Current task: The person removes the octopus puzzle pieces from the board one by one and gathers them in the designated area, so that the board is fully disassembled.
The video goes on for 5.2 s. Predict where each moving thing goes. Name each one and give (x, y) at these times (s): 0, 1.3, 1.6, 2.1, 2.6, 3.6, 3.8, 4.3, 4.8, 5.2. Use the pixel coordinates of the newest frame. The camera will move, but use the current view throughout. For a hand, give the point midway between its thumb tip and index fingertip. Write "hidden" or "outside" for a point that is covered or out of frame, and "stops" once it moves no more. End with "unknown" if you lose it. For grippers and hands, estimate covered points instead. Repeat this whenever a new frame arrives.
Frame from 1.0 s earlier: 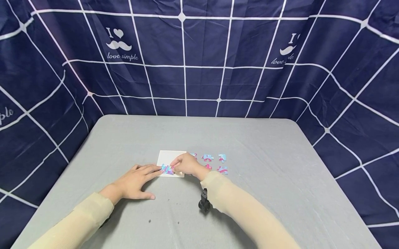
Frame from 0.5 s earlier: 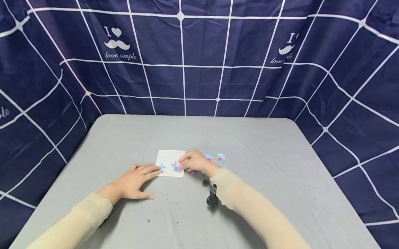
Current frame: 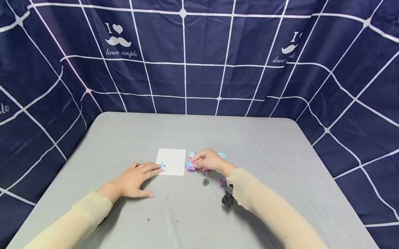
purple and blue puzzle edge piece: (191, 166) (205, 181) (206, 183) stops
right hand: (198, 165) (214, 181) (215, 182) (215, 179) (208, 173) (185, 168) (179, 167) (172, 164) stops

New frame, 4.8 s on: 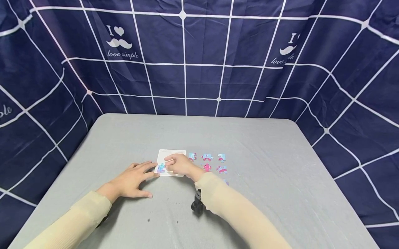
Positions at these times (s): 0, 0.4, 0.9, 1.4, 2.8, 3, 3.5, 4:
light blue puzzle corner piece: (161, 168) (161, 167) (161, 166) (160, 166) (180, 170) (183, 173) (188, 179) (190, 181)
right hand: (170, 166) (170, 164) (167, 166) (167, 167) (188, 170) (190, 172) (195, 179) (197, 182)

